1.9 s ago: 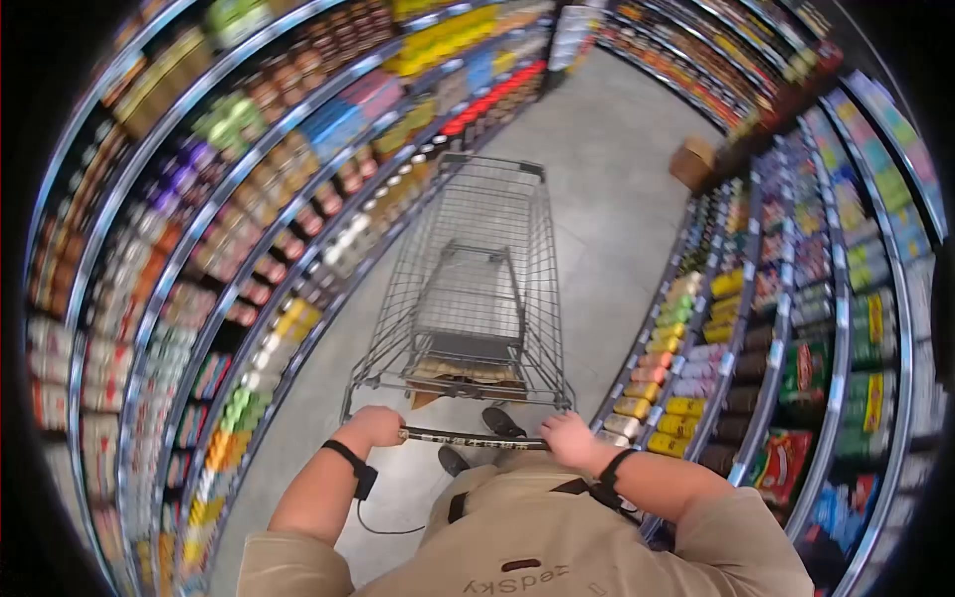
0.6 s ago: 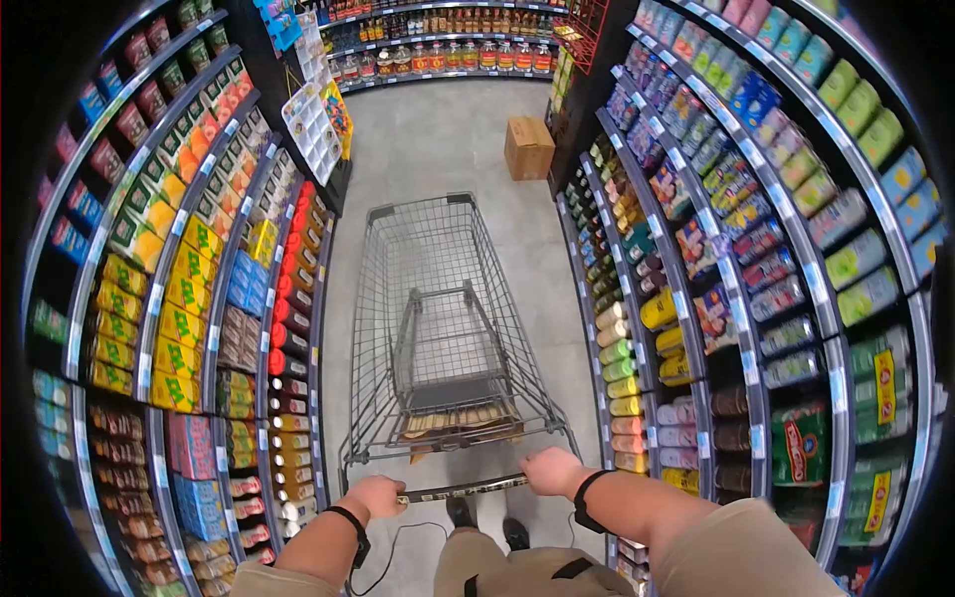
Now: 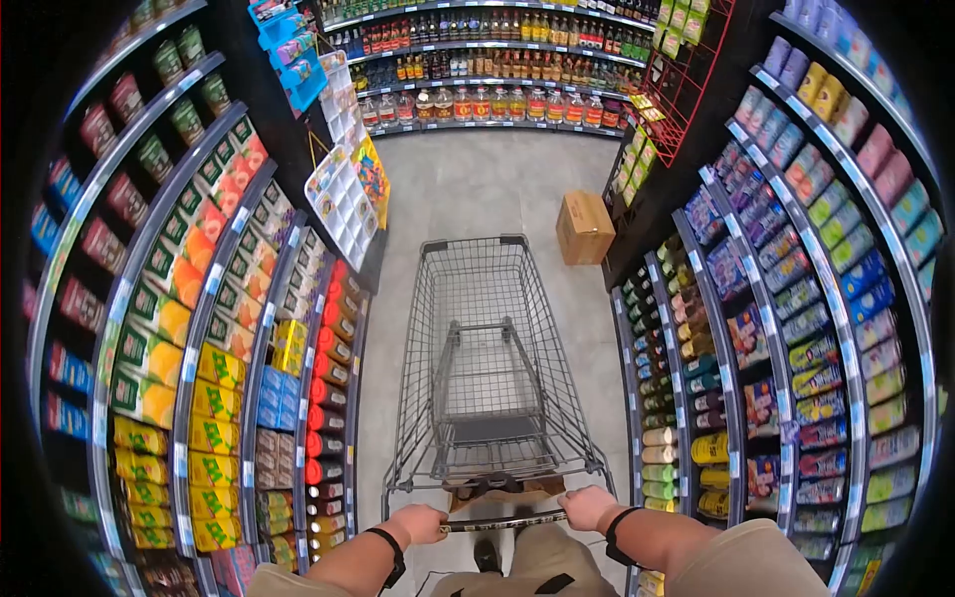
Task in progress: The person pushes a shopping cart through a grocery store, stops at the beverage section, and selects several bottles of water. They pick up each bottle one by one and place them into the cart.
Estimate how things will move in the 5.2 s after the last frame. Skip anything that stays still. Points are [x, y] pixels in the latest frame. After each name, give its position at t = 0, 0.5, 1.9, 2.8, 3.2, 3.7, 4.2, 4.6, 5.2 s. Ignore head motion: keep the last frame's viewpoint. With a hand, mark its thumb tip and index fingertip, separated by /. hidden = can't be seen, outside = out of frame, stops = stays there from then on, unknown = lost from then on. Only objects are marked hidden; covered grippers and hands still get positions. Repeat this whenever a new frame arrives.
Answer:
metal shopping cart: [486, 373] [478, 252] [512, 103] [583, 89] [616, 92] [656, 104] [694, 122] [722, 134] [758, 164]
left hand: [442, 535]/[439, 527] [440, 387]/[436, 387] [463, 126]/[462, 129] [523, 82]/[522, 85] [559, 79]/[560, 82] [603, 83]/[603, 86] [643, 91]/[642, 95] [678, 102]/[677, 105] [721, 126]/[720, 130]
right hand: [570, 515]/[568, 506] [564, 369]/[561, 368] [531, 135]/[531, 139] [558, 102]/[558, 107] [586, 99]/[586, 103] [621, 101]/[621, 105] [657, 109]/[657, 113] [688, 119]/[688, 123] [724, 139]/[724, 143]

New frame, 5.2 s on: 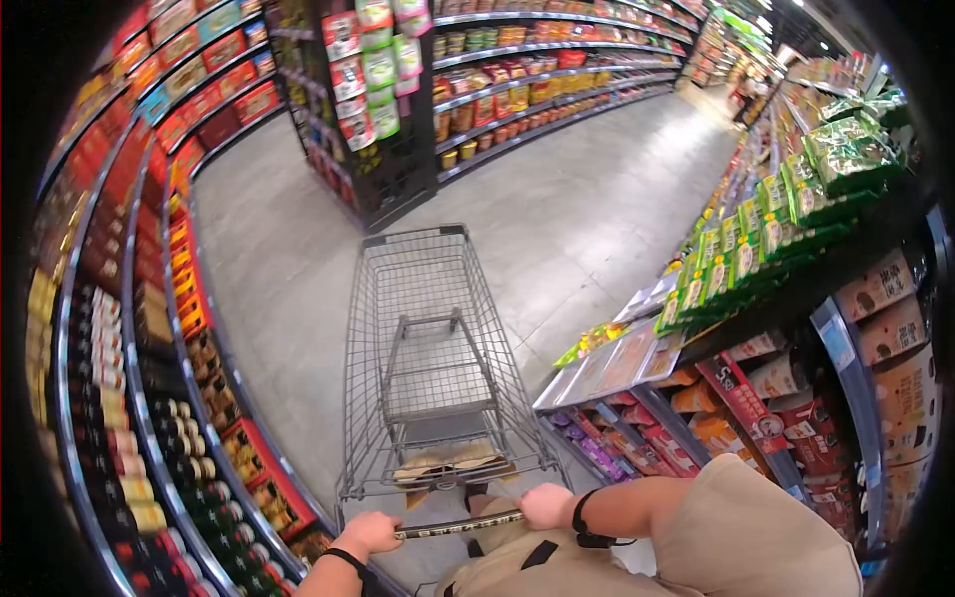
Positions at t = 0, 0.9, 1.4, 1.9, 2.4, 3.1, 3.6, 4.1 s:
metal shopping cart: [433, 366] [492, 197] [531, 168] [528, 170] [491, 178] [389, 216] [318, 287] [286, 366]
left hand: [399, 540]/[399, 530] [395, 274]/[395, 278] [432, 208]/[430, 212] [425, 214]/[425, 218] [393, 240]/[394, 244] [326, 333]/[329, 333] [332, 437]/[335, 433] [389, 509]/[388, 506]
right hand: [533, 518]/[531, 510] [502, 315]/[504, 314] [519, 257]/[519, 258] [513, 264]/[514, 265] [487, 287]/[488, 286] [446, 341]/[447, 341] [452, 390]/[451, 385] [457, 398]/[458, 396]

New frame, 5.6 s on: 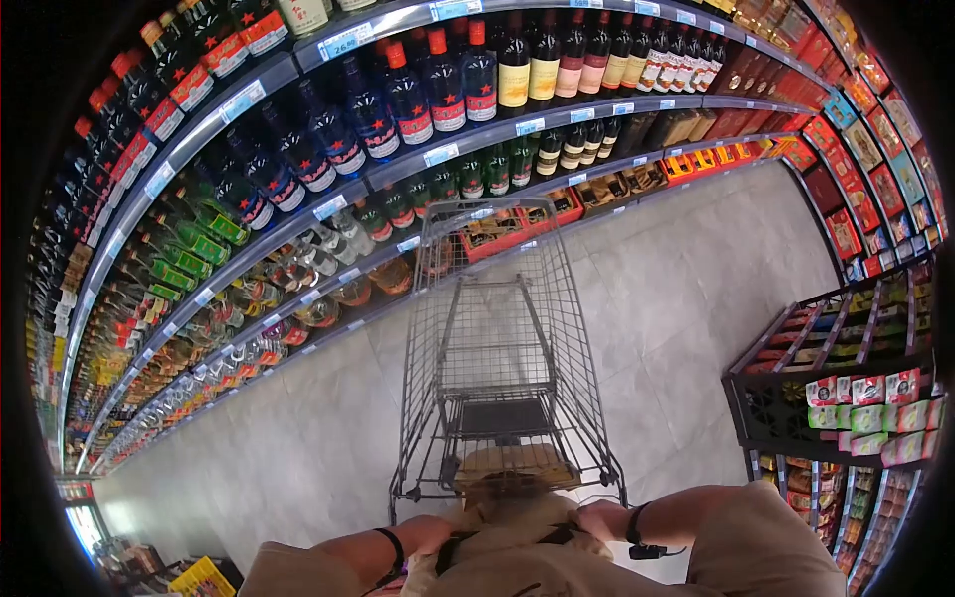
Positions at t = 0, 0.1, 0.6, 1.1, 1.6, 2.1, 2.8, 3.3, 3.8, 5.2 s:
metal shopping cart: [495, 351] [488, 353] [489, 353] [485, 356] [478, 356] [491, 356] [552, 327] [554, 344] [517, 397] [304, 499]
left hand: [439, 547]/[465, 530] [436, 546]/[462, 531] [435, 538]/[460, 530] [441, 546]/[463, 535] [433, 554]/[456, 541] [437, 549]/[459, 535] [450, 502]/[466, 494] [385, 466]/[394, 462] [337, 449]/[347, 446] [215, 482]/[223, 477]
right hand: [580, 532]/[578, 525] [579, 530]/[573, 522] [579, 532]/[576, 522] [579, 533]/[570, 524] [577, 538]/[563, 528] [575, 535]/[569, 526] [571, 525]/[566, 514] [498, 541]/[497, 533] [422, 553]/[427, 539] [268, 570]/[273, 562]

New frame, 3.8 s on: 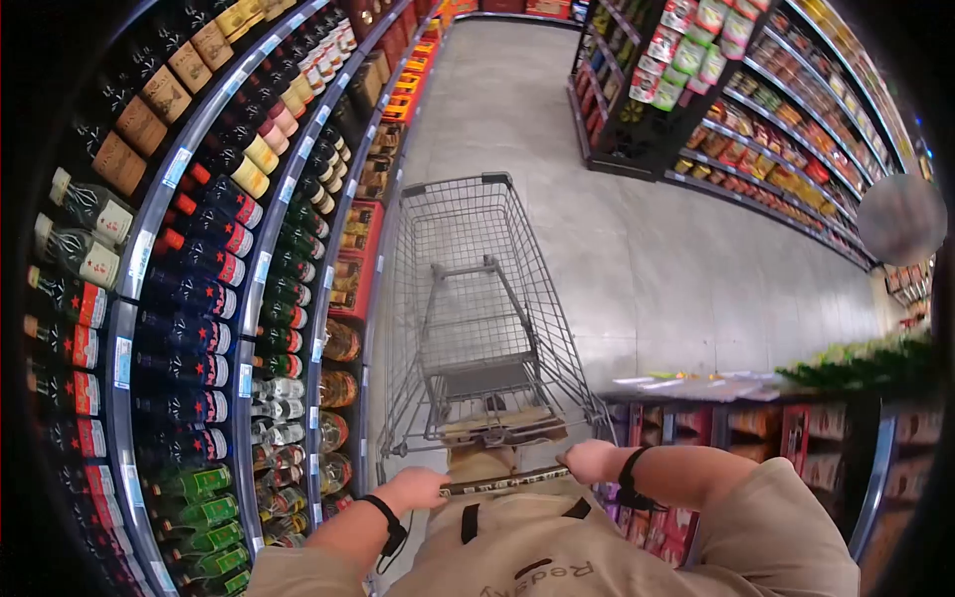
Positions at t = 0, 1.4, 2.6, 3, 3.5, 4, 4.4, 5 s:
metal shopping cart: [475, 316] [480, 560] outside outside outside outside outside outside
left hand: [442, 499]/[445, 490] outside outside outside outside outside outside outside
right hand: [580, 473]/[569, 464] outside outside outside outside outside outside outside

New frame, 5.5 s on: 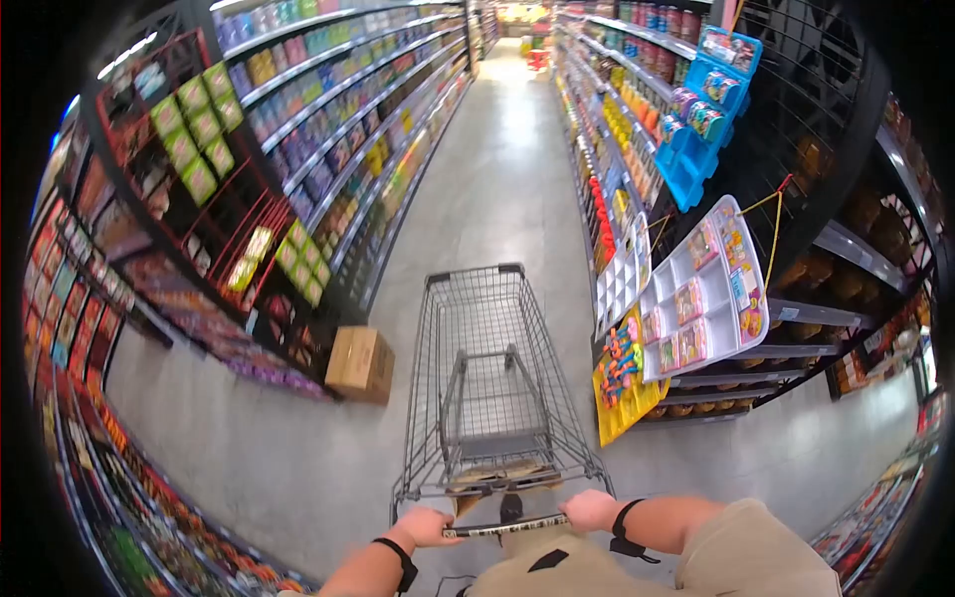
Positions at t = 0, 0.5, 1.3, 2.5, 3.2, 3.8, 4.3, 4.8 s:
metal shopping cart: [486, 388] [465, 348] [421, 387] [464, 542] outside outside [775, 556] [827, 516]
left hand: [462, 543]/[446, 529] [393, 482]/[383, 468] [317, 480]/[318, 465] [293, 524]/[306, 510] [407, 586]/[423, 570] [574, 582]/[586, 561] [708, 564]/[707, 544] [783, 534]/[777, 518]
right hand: [577, 524]/[571, 514] [502, 499]/[501, 491] [402, 540]/[406, 534] outside outside outside outside [771, 594]/[769, 593]

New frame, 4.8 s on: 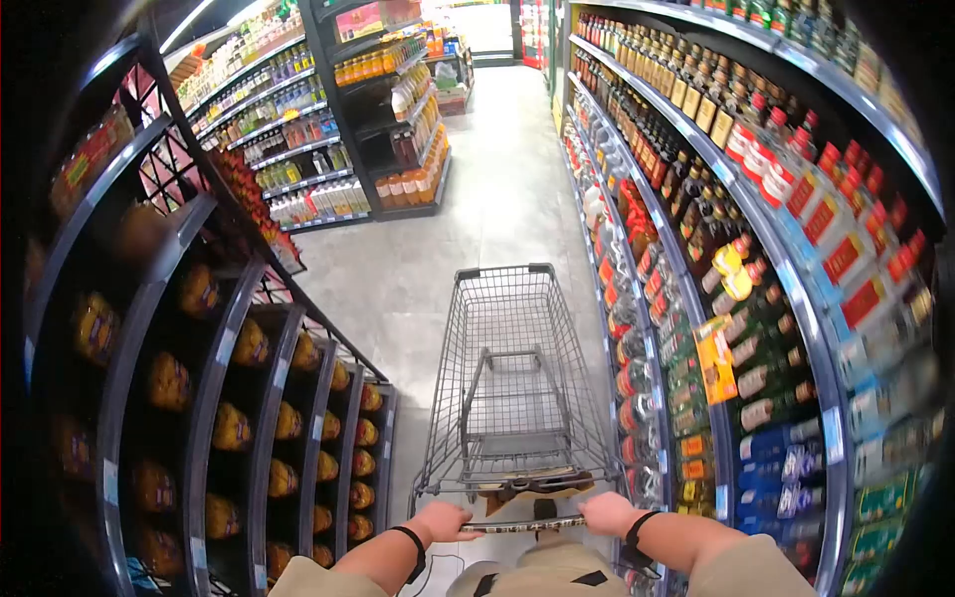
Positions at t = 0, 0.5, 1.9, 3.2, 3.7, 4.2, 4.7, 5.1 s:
metal shopping cart: [510, 388] [467, 276] [344, 197] [252, 207] [225, 222] [210, 235] [208, 243] [218, 242]
left hand: [481, 535]/[460, 525] [450, 395]/[435, 391] [367, 234]/[360, 247] [272, 216]/[267, 229] [243, 225]/[240, 235] [233, 225]/[231, 236] [244, 217]/[243, 227] [257, 204]/[258, 213]
right hand: [591, 522]/[590, 517] [549, 376]/[549, 375] [416, 202]/[415, 205] [298, 188]/[298, 192] [266, 199]/[267, 201] [251, 203]/[252, 206] [250, 199]/[251, 203] [257, 194]/[257, 199]

